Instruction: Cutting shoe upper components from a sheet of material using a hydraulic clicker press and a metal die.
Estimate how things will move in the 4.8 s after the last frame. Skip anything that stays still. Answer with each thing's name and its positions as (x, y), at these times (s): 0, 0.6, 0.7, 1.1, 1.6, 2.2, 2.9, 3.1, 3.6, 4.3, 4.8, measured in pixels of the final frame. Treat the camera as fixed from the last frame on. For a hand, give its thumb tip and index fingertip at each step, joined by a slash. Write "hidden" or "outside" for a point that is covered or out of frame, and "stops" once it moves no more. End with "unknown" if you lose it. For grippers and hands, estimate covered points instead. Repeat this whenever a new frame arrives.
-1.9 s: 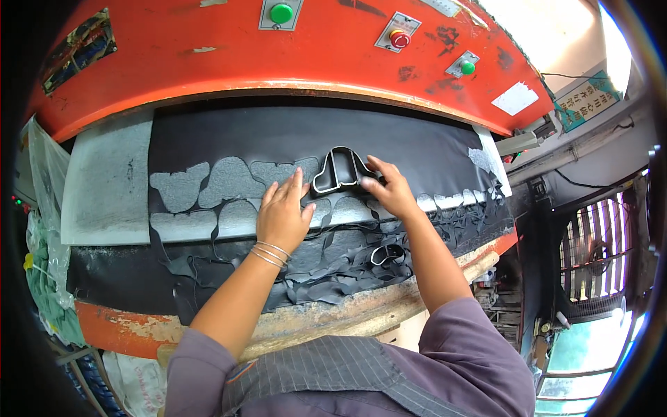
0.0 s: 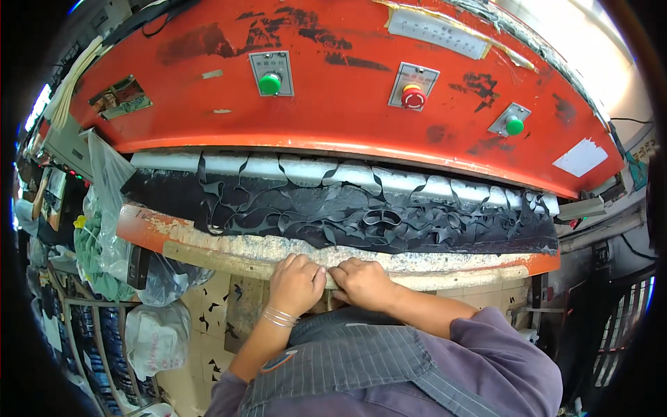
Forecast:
large metal cutting die: hidden (346, 186) (357, 179) (394, 185) (396, 188) (402, 189) (402, 189) (402, 189) (392, 174) (436, 172) (435, 173)
sliding press table with white cutting board: (339, 219) (327, 247) (336, 248) (336, 248) (336, 248) (336, 248) (349, 235) (350, 229) stops
left hand: (322, 273)/(316, 276) (317, 276)/(317, 272) (313, 256)/(314, 250) (366, 192)/(359, 162) (363, 198)/(358, 165) (301, 118)/(302, 117) (343, 293)/(337, 290) (344, 295)/(337, 290) (352, 224)/(351, 222) (403, 192)/(402, 160) (400, 196)/(399, 165)
right hand: (337, 295)/(337, 277) (344, 170)/(341, 168) (364, 155)/(362, 151) (415, 187)/(425, 191) (392, 215)/(415, 196) (500, 136)/(533, 124) (375, 310)/(375, 287) (386, 297)/(386, 283) (386, 162)/(384, 159) (443, 197)/(457, 173) (441, 198)/(454, 178)

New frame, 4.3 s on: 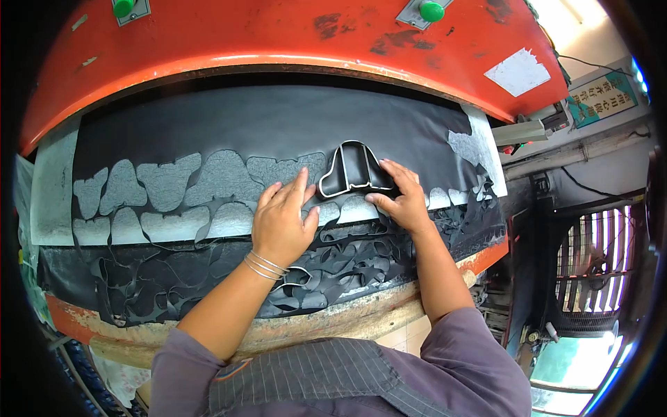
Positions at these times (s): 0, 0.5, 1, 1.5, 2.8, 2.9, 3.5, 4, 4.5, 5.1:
large metal cutting die: (353, 171) (352, 174) (354, 187) hidden (247, 315) (242, 323) (258, 230) (236, 277) (392, 155) (382, 165)
sliding press table with white cutting board: (266, 276) (266, 276) (266, 276) (267, 272) (303, 256) stops
stack of cut black leather pieces: hidden hidden hidden hidden (242, 306) (239, 314) (210, 400) outside hidden hidden
left hand: (313, 208)/(302, 167) (311, 215)/(300, 174) (78, 126)/(90, 129) (267, 343)/(260, 343) (241, 303)/(227, 273) (236, 314)/(220, 284) (216, 405)/(215, 398) outside (119, 294)/(106, 274) (348, 191)/(332, 155)
right hand: (369, 199)/(382, 163) (366, 199)/(379, 170) (442, 108)/(460, 99) (322, 349)/(316, 319) (263, 331)/(252, 292) (261, 341)/(250, 305) (252, 239)/(256, 223) (260, 269)/(243, 270) (379, 181)/(393, 177) (376, 197)/(396, 168)

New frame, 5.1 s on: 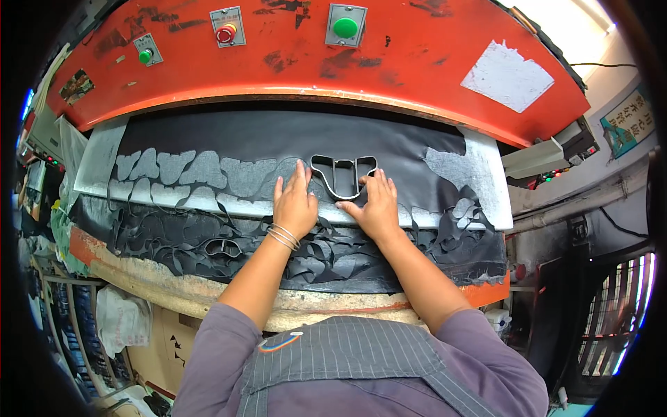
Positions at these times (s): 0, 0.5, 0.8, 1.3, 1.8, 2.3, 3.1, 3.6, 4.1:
large metal cutting die: (344, 175) (349, 177) (350, 183) (343, 187) (336, 191) (329, 195) (392, 192) (391, 199) (391, 184)
sliding press table with white cutting board: (281, 255) (281, 255) (281, 255) (281, 255) (270, 245) (282, 267) stops
left hand: (312, 196)/(297, 162) (318, 201)/(305, 164) (258, 169)/(249, 148) (143, 147)/(147, 165) (295, 319)/(293, 309) (397, 282)/(399, 262) (357, 223)/(347, 188) (359, 232)/(352, 198) (234, 163)/(218, 139)
right hand: (341, 207)/(363, 180) (342, 207)/(367, 183) (348, 214)/(379, 183) (335, 197)/(359, 192) (321, 331)/(320, 305) (315, 192)/(307, 189) (404, 221)/(413, 188) (411, 238)/(420, 202) (432, 228)/(460, 208)

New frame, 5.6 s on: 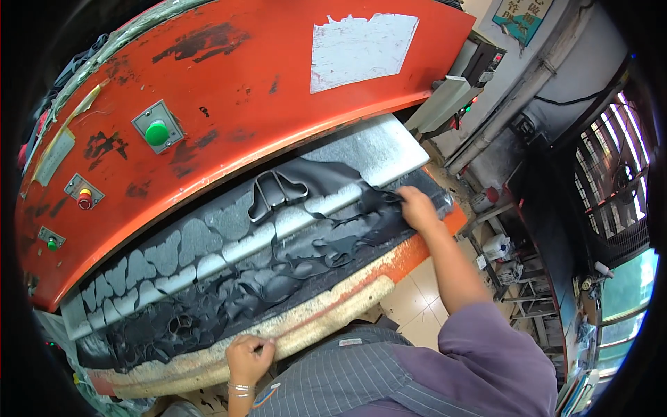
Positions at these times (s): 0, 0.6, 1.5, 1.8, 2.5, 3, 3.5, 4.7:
large metal cutting die: (276, 195) (261, 212) (324, 175) (320, 179) (325, 178) (318, 187) (325, 190) hidden
sliding press table with white cutting board: (261, 287) (278, 281) stops
left hand: (269, 342)/(264, 345) (286, 274)/(282, 278) (278, 248)/(275, 250) (290, 207)/(281, 189) (297, 191)/(289, 161) (313, 223)/(297, 190) (318, 227)/(300, 192) (142, 320)/(135, 309)
right hand: (404, 200)/(398, 192) (258, 206)/(251, 208) (346, 168)/(347, 175) (340, 180)/(350, 157) (335, 198)/(347, 168) (343, 187)/(354, 160) (347, 186)/(355, 164) (243, 305)/(249, 285)

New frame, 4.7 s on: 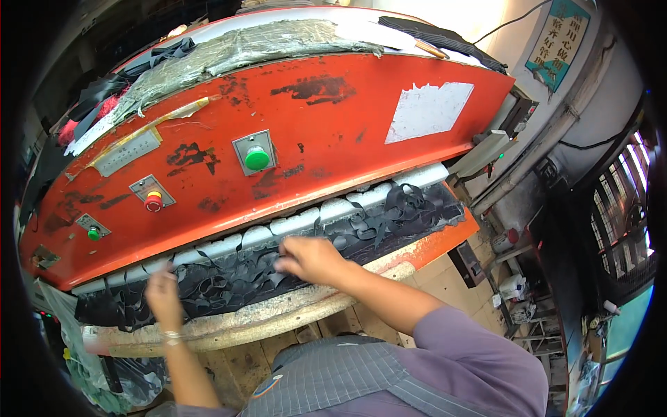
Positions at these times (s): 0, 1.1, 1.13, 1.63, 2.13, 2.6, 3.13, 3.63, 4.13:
large metal cutting die: hidden (350, 249) (351, 262) (404, 267) (404, 267) (404, 267) (387, 256) (426, 236) (145, 261)
black leather sheet: (266, 261) (266, 261) (266, 261) (239, 216) (223, 218) (232, 223) (230, 233) stops
sliding press table with white cutting board: (261, 271) (272, 300) (273, 300) (257, 314) stops
left hand: (166, 281)/(161, 270) (284, 334)/(279, 337) (285, 333)/(280, 336) (142, 266)/(143, 270) (111, 250)/(107, 261) (113, 272)/(110, 283) (244, 230)/(236, 211) (148, 260)/(139, 252) (133, 276)/(121, 260)
right hand: (277, 268)/(284, 252) (358, 241)/(348, 205) (362, 257)/(347, 223) (356, 171)/(370, 159) (353, 169)/(368, 174) (372, 192)/(387, 197) (369, 275)/(375, 231) (393, 266)/(405, 229) (135, 279)/(141, 252)

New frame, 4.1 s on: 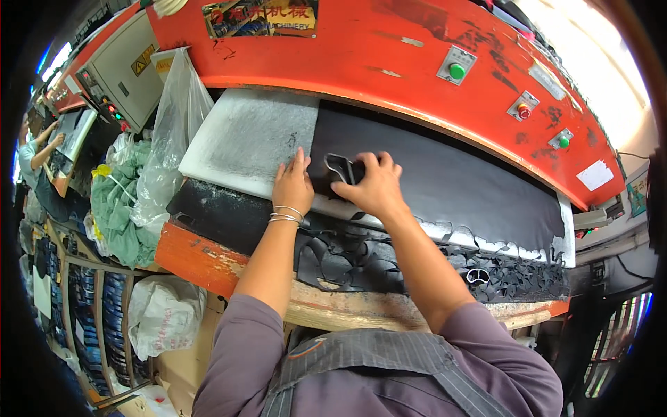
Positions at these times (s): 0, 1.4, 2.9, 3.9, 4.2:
large metal cutting die: (345, 172) (336, 175) hidden (383, 179) (383, 181)
sliding press table with white cutting board: (365, 261) (365, 261) (368, 243) (369, 251) (369, 251)
left hand: (305, 176)/(300, 148) (303, 174)/(297, 153) (348, 297)/(339, 298) (351, 197)/(345, 166) (349, 195)/(346, 173)
right hand: (343, 192)/(364, 164) (379, 215)/(414, 172) (347, 207)/(335, 198) (401, 190)/(409, 180) (395, 207)/(409, 182)

